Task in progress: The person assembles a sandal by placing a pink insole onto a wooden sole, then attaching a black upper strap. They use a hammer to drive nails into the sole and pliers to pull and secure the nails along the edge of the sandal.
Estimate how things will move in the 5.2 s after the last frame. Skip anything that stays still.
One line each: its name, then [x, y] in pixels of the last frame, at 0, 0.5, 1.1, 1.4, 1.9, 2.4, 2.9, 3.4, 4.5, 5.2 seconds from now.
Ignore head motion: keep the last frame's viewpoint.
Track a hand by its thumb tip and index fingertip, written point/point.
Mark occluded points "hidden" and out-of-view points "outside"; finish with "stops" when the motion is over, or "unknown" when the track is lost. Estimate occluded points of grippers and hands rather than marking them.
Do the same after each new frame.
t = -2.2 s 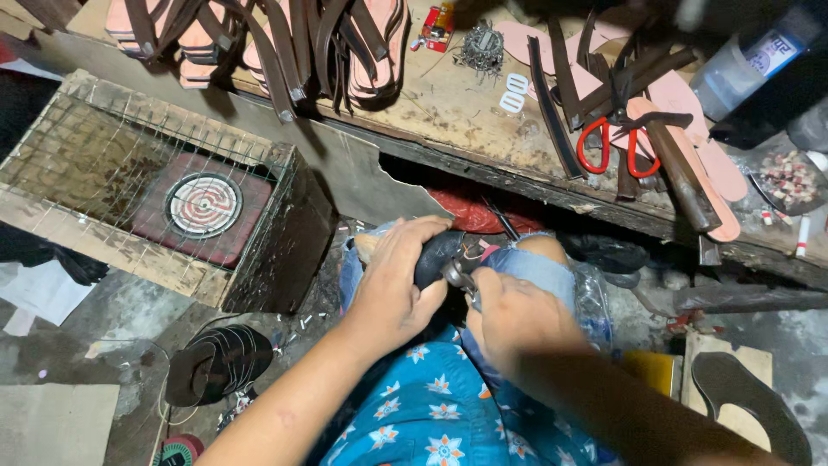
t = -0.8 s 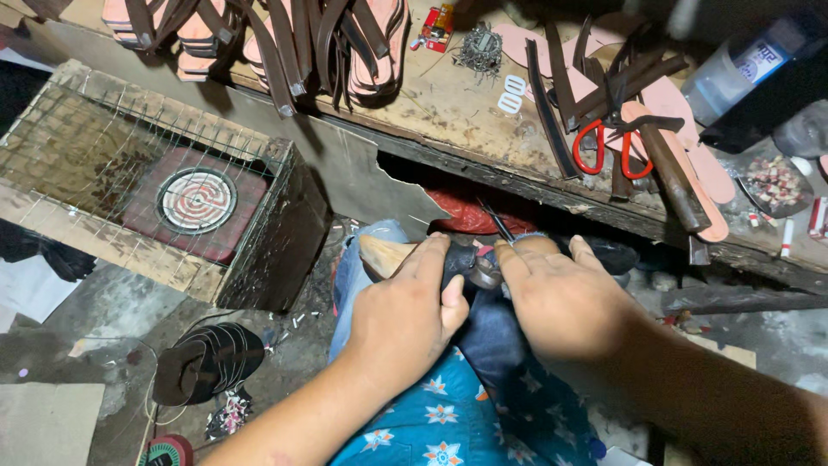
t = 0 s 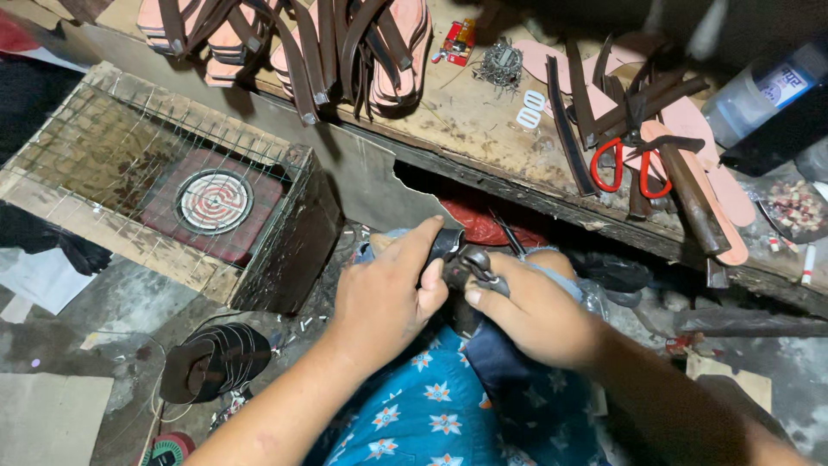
black shoe with pink insole on a wooden last: [440, 249] [469, 262] [434, 244] [448, 265] [430, 265] [459, 280] [408, 241] [411, 268] [425, 269] [431, 279]
metal pliers: [486, 276] [516, 279] [467, 267] [471, 297] [465, 297] [497, 305] [434, 263] [439, 311] [444, 308] [464, 311]
left hand: [440, 269]/[438, 220] [490, 288]/[480, 237] [431, 263]/[426, 218] [446, 288]/[450, 237] [431, 273]/[434, 242] [470, 306]/[462, 265] [411, 246]/[414, 222] [417, 274]/[427, 252] [424, 273]/[430, 244] [435, 296]/[431, 266]
right hand: [472, 297]/[465, 275] [525, 305]/[528, 259] [454, 274]/[463, 254] [480, 340]/[492, 314] [466, 321]/[460, 284] [507, 335]/[512, 309] [429, 279]/[441, 260] [430, 339]/[428, 319] [444, 342]/[449, 314] [469, 339]/[468, 315]

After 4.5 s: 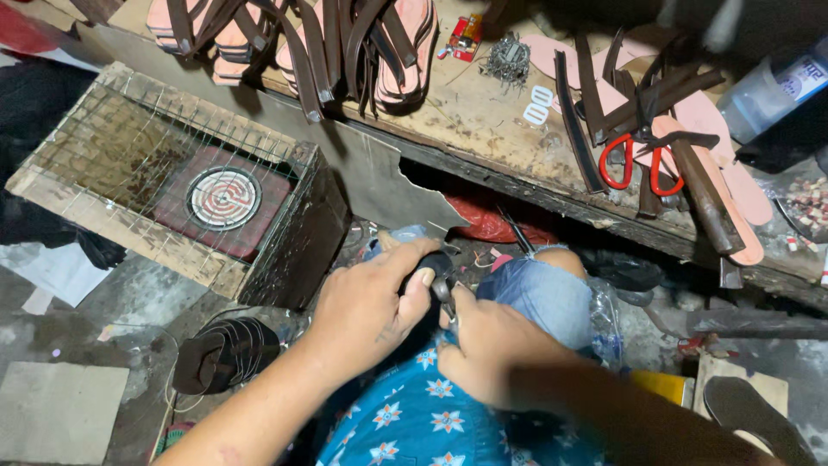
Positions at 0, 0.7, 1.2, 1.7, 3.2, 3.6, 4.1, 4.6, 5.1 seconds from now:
black shoe with pink insole on a wooden last: [427, 267] [434, 276] [415, 272] [409, 274] [435, 285] [446, 295] stops
metal pliers: [448, 306] [468, 309] [432, 312] [436, 314] [424, 309] [463, 349] [452, 314] [455, 343] [446, 315]
left hand: [425, 270]/[432, 242] [437, 294]/[434, 264] [411, 280]/[418, 250] [405, 293]/[401, 266] [407, 284]/[421, 270] [428, 295]/[431, 279] [435, 292]/[443, 270] [426, 288]/[435, 270] [423, 298]/[433, 278]
right hand: [447, 340]/[453, 311] [472, 337]/[472, 313] [433, 344]/[441, 319] [433, 343]/[422, 336] [430, 348]/[438, 316] [452, 355]/[432, 327] [450, 338]/[468, 313] [436, 355]/[419, 345] [439, 330]/[449, 315]

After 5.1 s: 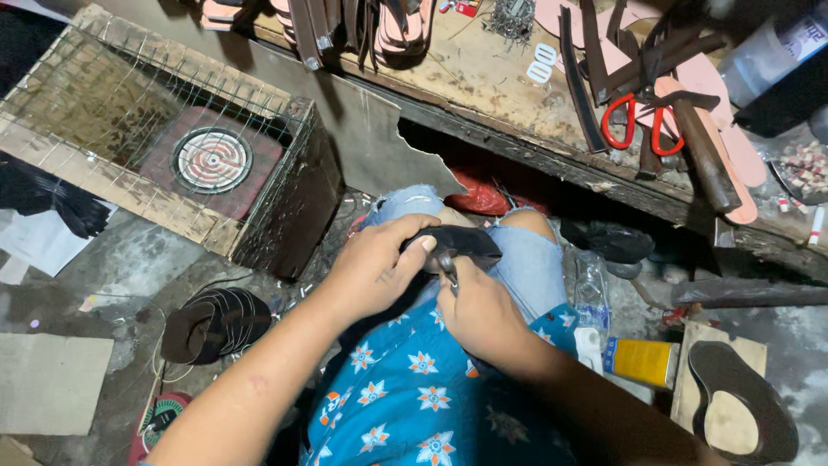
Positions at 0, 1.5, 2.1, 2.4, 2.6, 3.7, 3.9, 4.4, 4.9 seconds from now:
black shoe with pink insole on a wooden last: [450, 242] [453, 244] [466, 238] [466, 232] [470, 236] [476, 232] [474, 231] [475, 230] [439, 286]
metal pliers: [448, 269] [409, 270] [459, 306] [443, 270] [450, 274] [459, 268] [472, 271] [470, 275] [524, 266]
left hand: [428, 244]/[437, 227] [410, 251]/[415, 239] [430, 267]/[425, 247] [423, 263]/[420, 248] [429, 262]/[424, 243] [438, 264]/[430, 243] [439, 264]/[429, 241] [449, 258]/[435, 237] [406, 243]/[403, 247]
right hand: [441, 283]/[450, 270] [436, 295]/[443, 281] [457, 302]/[447, 290] [450, 297]/[456, 270] [455, 311]/[465, 294] [463, 293]/[465, 284] [458, 291]/[462, 275] [470, 314]/[473, 303] [654, 218]/[686, 192]

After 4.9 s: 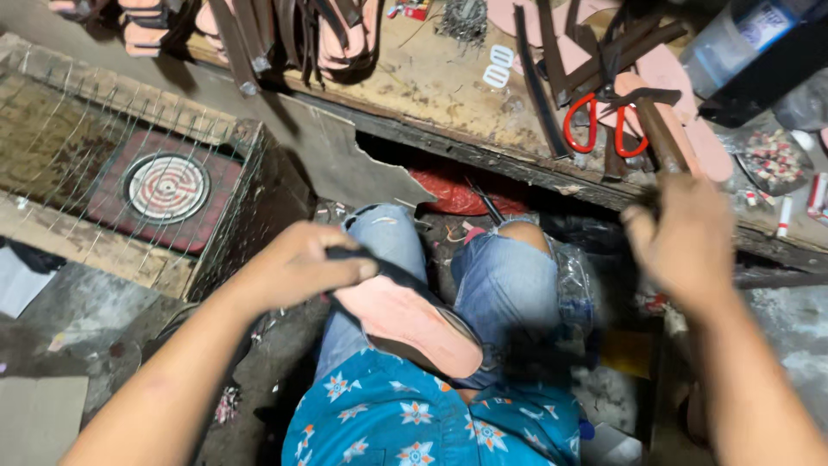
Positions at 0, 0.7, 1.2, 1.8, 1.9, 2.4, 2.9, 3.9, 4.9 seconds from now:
black shoe with pink insole on a wooden last: [404, 315] [482, 266] [440, 271] [435, 269] [439, 270] [437, 275] [440, 274] [434, 277] [323, 221]
metal pliers: [467, 323] [554, 307] stops
hammer with wooden handle: [661, 140] [623, 284] [564, 323] [573, 274] [626, 299] [565, 302] [594, 304] [566, 286] [438, 324]
left hand: [364, 274]/[364, 276] [510, 251]/[526, 205] [471, 262]/[463, 237] [475, 258]/[469, 237] [473, 259]/[467, 241] [475, 267]/[467, 240] [477, 264]/[473, 241] [469, 265]/[464, 243] [304, 202]/[287, 164]
right hand: [621, 222]/[651, 193] [597, 294]/[601, 284] [535, 329]/[537, 319] [547, 296]/[539, 279] [560, 298]/[554, 286] [544, 308]/[548, 298] [557, 297]/[557, 304] [566, 287]/[582, 276] [447, 320]/[447, 301]

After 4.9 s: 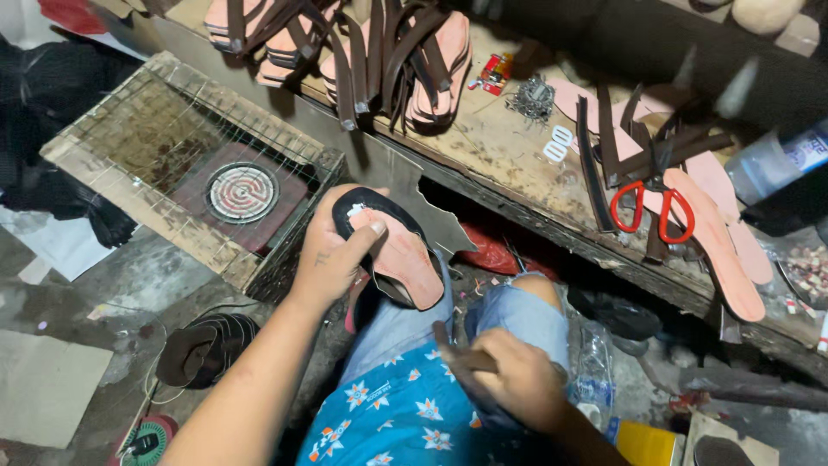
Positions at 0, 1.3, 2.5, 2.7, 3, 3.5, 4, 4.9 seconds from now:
black shoe with pink insole on a wooden last: [391, 249] [440, 287] [490, 313] [500, 316] [502, 320] [508, 334] [489, 298] [395, 263]
hammer with wooden handle: [476, 365] [530, 302] [665, 396] [669, 418] [676, 435] [654, 385] [642, 359] [549, 265]
left hand: [380, 229]/[372, 196] [447, 292]/[455, 256] [517, 316]/[520, 298] [523, 316]/[521, 300] [529, 322]/[526, 308] [529, 343]/[538, 311] [504, 317]/[501, 280] [396, 259]/[384, 231]
right hand: [477, 366]/[480, 348] [521, 317]/[523, 276] [639, 411]/[642, 407] [626, 405]/[638, 396] [623, 401]/[625, 382] [624, 388]/[637, 380] [625, 374]/[629, 334] [544, 290]/[556, 255]

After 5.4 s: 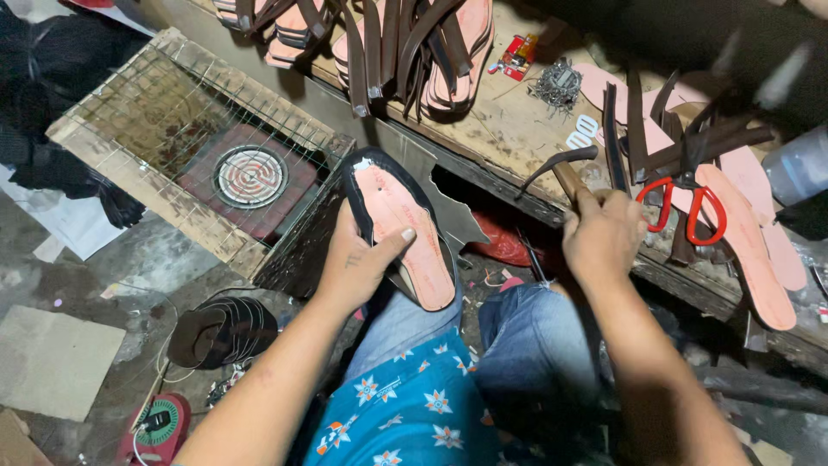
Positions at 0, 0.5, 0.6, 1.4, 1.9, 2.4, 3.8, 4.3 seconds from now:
black shoe with pink insole on a wooden last: [401, 230] [419, 229] [427, 228] [477, 283] [452, 305] [465, 316] [447, 334] [472, 344]
left hand: [407, 230]/[386, 190] [427, 236]/[413, 191] [431, 236]/[419, 192] [433, 306]/[442, 260] [444, 292]/[454, 268] [461, 318]/[466, 283] [459, 354]/[475, 245] [482, 374]/[504, 260]
right hand: [563, 217]/[570, 186] [463, 237]/[466, 235] [469, 234]/[473, 233] [524, 316]/[486, 265] [492, 309]/[477, 274] [528, 262]/[525, 229] [508, 323]/[497, 295] [521, 352]/[521, 323]

